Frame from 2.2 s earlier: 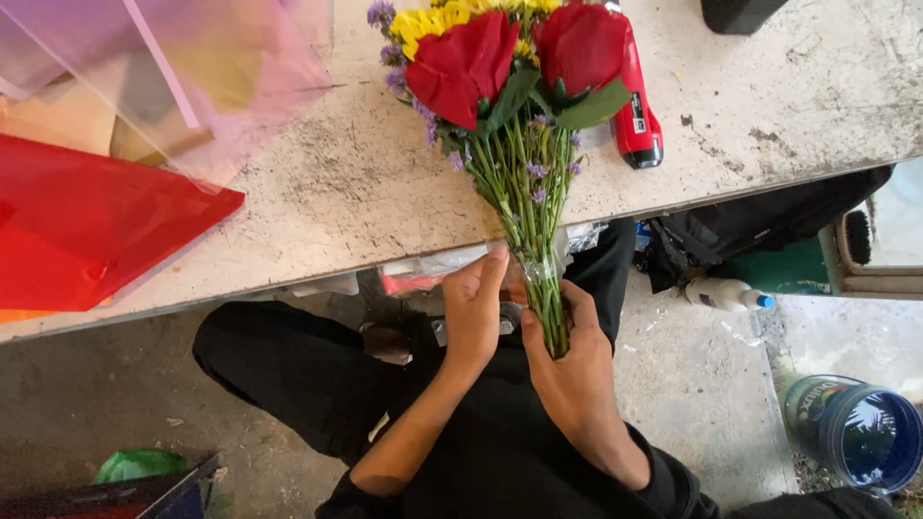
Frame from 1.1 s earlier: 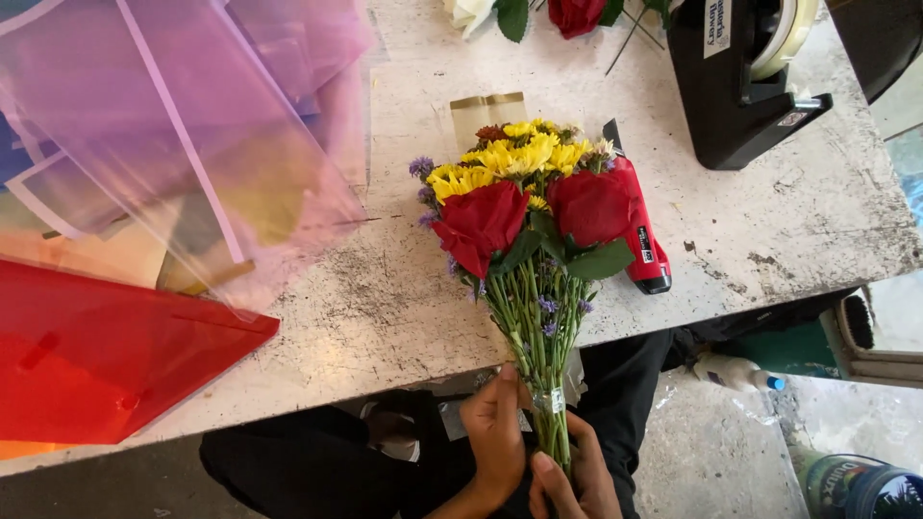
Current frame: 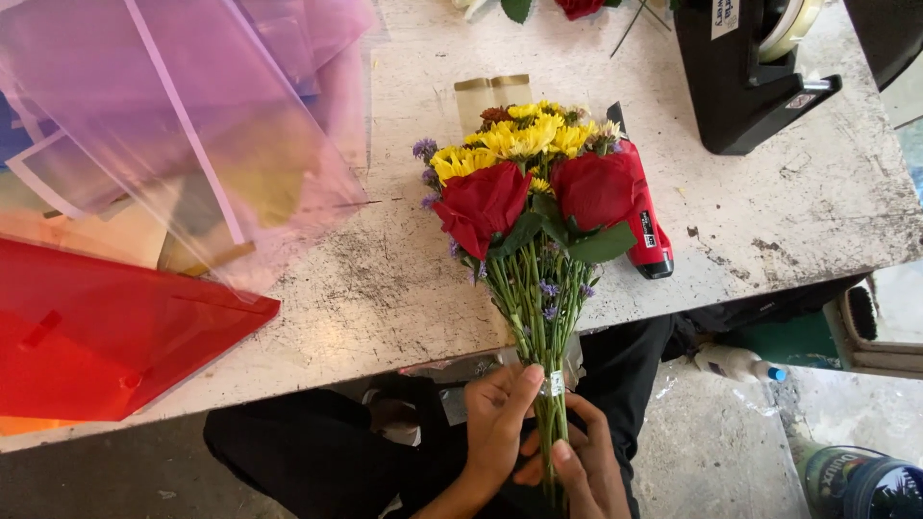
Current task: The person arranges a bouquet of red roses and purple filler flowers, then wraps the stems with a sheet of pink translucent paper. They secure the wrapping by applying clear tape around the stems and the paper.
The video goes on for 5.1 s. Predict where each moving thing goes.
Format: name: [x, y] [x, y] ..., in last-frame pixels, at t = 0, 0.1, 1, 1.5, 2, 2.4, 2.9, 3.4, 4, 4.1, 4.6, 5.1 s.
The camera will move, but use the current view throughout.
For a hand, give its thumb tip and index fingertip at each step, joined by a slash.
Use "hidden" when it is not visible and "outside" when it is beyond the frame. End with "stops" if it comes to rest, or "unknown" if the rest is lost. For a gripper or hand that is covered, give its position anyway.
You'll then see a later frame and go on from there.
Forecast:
left hand: [537, 374]/[545, 401] [536, 375]/[520, 419] [517, 373]/[508, 360] [512, 374]/[511, 364] [547, 379]/[536, 379] [547, 377]/[535, 383] [550, 377]/[536, 380] [556, 379]/[538, 381] [557, 377]/[539, 382] [558, 376]/[542, 382] [553, 375]/[537, 373] [521, 369]/[536, 388]
right hand: [557, 433]/[554, 398] [574, 430]/[568, 401] [585, 370]/[580, 356] [581, 368]/[577, 355] [576, 371]/[574, 356] [580, 369]/[575, 360] [592, 374]/[577, 359] [577, 364]/[568, 355] [575, 368]/[569, 359] [578, 368]/[570, 359] [574, 373]/[574, 358] [548, 404]/[567, 355]

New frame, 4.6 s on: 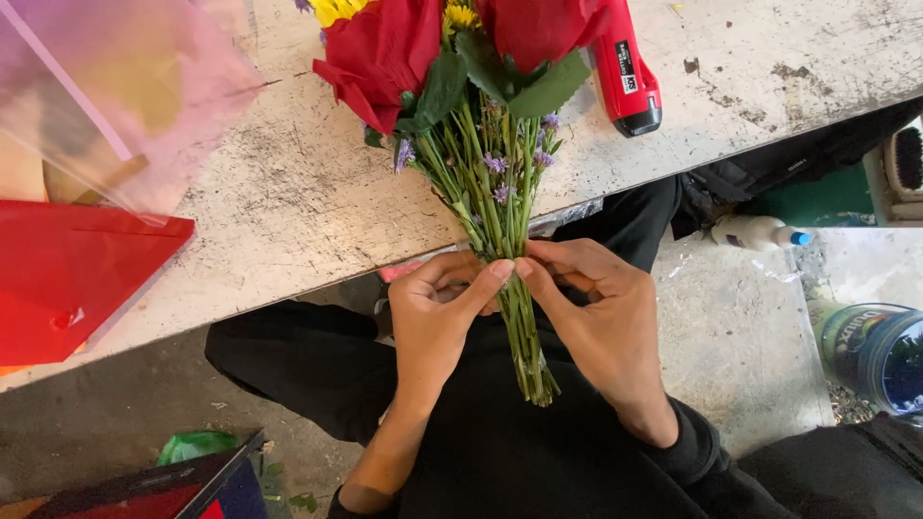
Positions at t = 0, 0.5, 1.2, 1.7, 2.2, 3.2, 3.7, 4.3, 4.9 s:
bouquet of red roses, yellow and purple flowers: [476, 118] [475, 118] [474, 117] [474, 113] [474, 114] [468, 121] [469, 119] [456, 124] [443, 128]
strip of clear tape: [505, 254] [495, 264] [498, 268] [503, 267] [506, 266] [519, 269] stops
left hand: [504, 265]/[491, 265] [464, 262]/[490, 281] [472, 267]/[475, 261] [475, 284]/[477, 258] [479, 271]/[477, 259] [498, 287]/[498, 276] [492, 293]/[489, 281] [492, 278]/[488, 265] [495, 297]/[486, 276]
right hand: [523, 260]/[526, 242] [497, 298]/[517, 240] [496, 295]/[519, 241] [504, 293]/[525, 238] [508, 295]/[525, 238] stops

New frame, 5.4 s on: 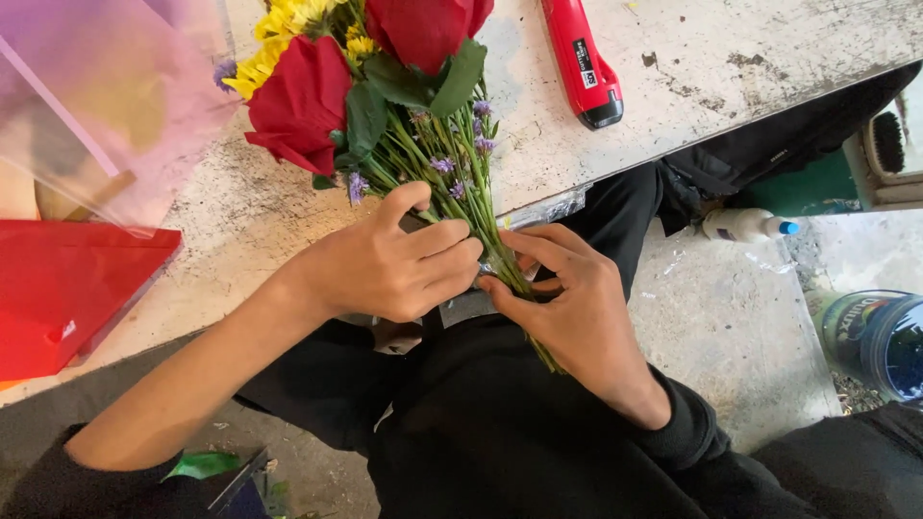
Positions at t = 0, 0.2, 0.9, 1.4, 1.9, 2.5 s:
strip of clear tape: [493, 258] [494, 258] [498, 258] [503, 252] [513, 249] [517, 246]
left hand: [474, 256]/[448, 262] [483, 245]/[511, 243] [464, 240]/[457, 233] [465, 234]/[459, 228] [477, 232]/[470, 221] [477, 225]/[474, 218]
right hand: [485, 284]/[496, 234] [491, 284]/[496, 249] [486, 284]/[499, 239] [494, 280]/[542, 226] [494, 272]/[554, 206] [503, 263]/[564, 206]

